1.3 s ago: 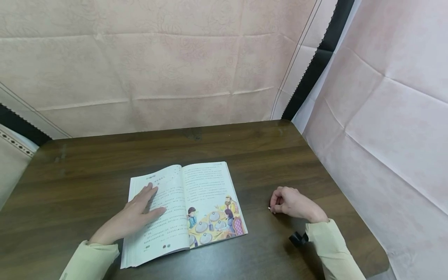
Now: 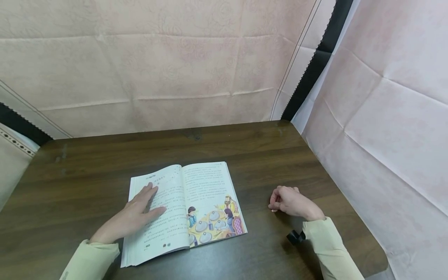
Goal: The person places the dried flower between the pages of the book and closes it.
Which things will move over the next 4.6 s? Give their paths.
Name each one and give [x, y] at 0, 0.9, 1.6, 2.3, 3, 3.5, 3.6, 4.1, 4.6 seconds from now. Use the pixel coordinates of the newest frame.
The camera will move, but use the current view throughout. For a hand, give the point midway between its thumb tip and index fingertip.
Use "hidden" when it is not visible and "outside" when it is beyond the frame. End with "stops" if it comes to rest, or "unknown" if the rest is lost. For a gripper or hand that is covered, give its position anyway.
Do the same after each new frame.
pink and white dried flower: [272, 208] [269, 206] [228, 193] stops
right hand: [270, 205] [266, 200] [225, 190] [220, 189] [239, 181] [264, 171] [268, 171] [240, 189] [230, 199]

